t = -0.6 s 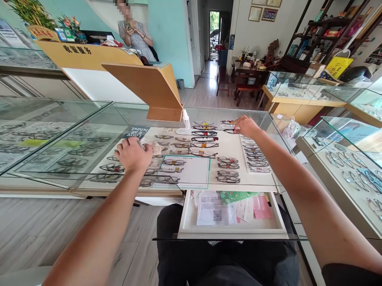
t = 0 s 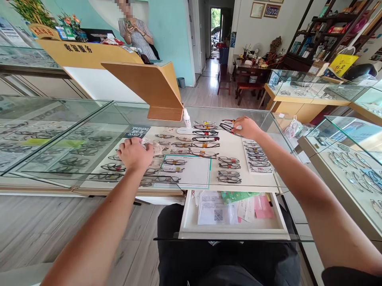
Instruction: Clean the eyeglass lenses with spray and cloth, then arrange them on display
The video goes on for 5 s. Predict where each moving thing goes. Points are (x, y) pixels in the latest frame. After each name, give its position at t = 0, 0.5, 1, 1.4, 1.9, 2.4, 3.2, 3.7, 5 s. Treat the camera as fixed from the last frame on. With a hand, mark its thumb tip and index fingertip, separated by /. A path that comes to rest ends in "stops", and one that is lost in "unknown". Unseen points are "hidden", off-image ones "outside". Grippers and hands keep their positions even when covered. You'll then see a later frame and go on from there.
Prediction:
dark-framed eyeglasses: (231, 127) (217, 212) (226, 156) (229, 155) stops
left hand: (148, 143)/(142, 140) (150, 144)/(139, 142) (149, 144)/(138, 142) (149, 144)/(136, 142) (150, 144)/(135, 142) (149, 143)/(135, 143) (149, 143)/(135, 143) (149, 143)/(136, 143) (152, 140)/(133, 139)
right hand: (232, 130)/(234, 132) (220, 212)/(222, 212) (228, 156)/(225, 157) (229, 153)/(229, 154) (230, 155)/(227, 149) (229, 154)/(228, 149) (230, 154)/(229, 149) (231, 154)/(229, 150) (232, 131)/(233, 127)

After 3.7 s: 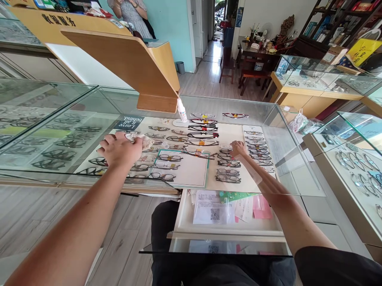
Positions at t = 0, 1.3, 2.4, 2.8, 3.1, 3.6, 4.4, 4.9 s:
white cleaning cloth: (142, 141) (144, 138) (151, 137) (152, 147) (143, 151) (134, 149) stops
thin reddish eyeglasses with yellow tag: (235, 116) (235, 114) (222, 228) (230, 182) (227, 171) (231, 140) (228, 133) (228, 132)
left hand: (138, 138)/(123, 137) (140, 134)/(120, 133) (149, 140)/(146, 130) (150, 149)/(144, 139) (129, 150)/(113, 142) (144, 165)/(110, 159) (147, 151)/(111, 151) (145, 152)/(110, 151)
right hand: (230, 151)/(229, 146) (234, 127)/(235, 122) (233, 257)/(226, 241) (227, 196)/(229, 189) (228, 170)/(229, 159) (227, 148)/(229, 141) (225, 138)/(226, 134) (224, 135)/(225, 133)

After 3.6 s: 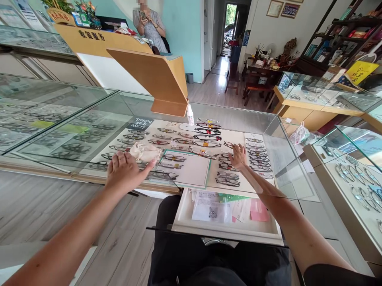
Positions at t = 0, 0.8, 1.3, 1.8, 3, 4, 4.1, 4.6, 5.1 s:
left hand: (153, 161)/(125, 153) (158, 149)/(126, 147) (155, 149)/(126, 147) (157, 149)/(127, 146) stops
right hand: (229, 153)/(231, 147) (227, 144)/(229, 140) (227, 141)/(228, 140) (231, 150)/(230, 150) (231, 148)/(231, 147) (229, 149)/(229, 152) (229, 149)/(229, 151) (225, 149)/(226, 149) (225, 148)/(227, 147)

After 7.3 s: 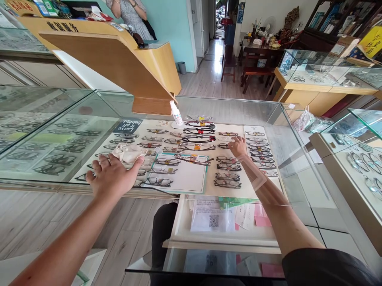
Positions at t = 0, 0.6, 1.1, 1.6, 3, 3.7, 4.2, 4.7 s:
right hand: (230, 145)/(228, 146) (227, 158)/(228, 155) (227, 155)/(228, 152) unknown

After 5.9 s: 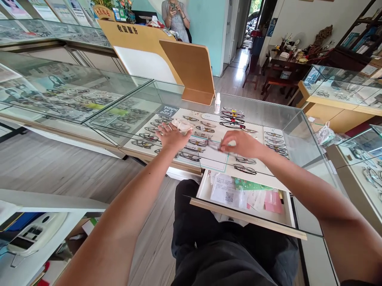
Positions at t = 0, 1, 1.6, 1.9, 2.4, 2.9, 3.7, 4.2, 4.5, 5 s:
thin-framed eyeglasses with orange tag: (217, 146) (212, 160) (212, 160) (212, 160) (213, 159) (213, 156) stops
right hand: (221, 150)/(222, 153) (213, 164)/(213, 165) (213, 164)/(213, 166) (213, 163)/(213, 165) (213, 162)/(214, 164) (214, 159)/(214, 160) (209, 171)/(208, 169) (238, 122)/(235, 124) (233, 123)/(232, 125) (234, 123)/(232, 125)

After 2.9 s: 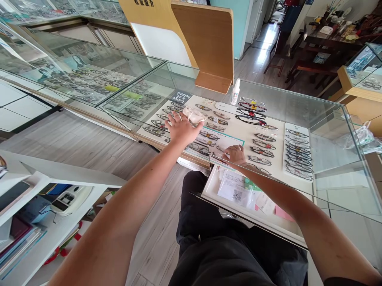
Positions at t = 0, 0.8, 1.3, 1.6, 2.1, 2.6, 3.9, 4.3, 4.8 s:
bunch of black eyeglasses with tags: (251, 116) (251, 116) (252, 114) (249, 114) (249, 114) (233, 190) (227, 136) (227, 137) (232, 134)
right hand: (224, 154)/(224, 155) (218, 167)/(217, 165) (258, 116)/(254, 119) (251, 117)/(249, 119) (252, 116)/(250, 120) (236, 195)/(235, 198) (229, 143)/(229, 145) (229, 143)/(228, 145) (232, 134)/(233, 135)

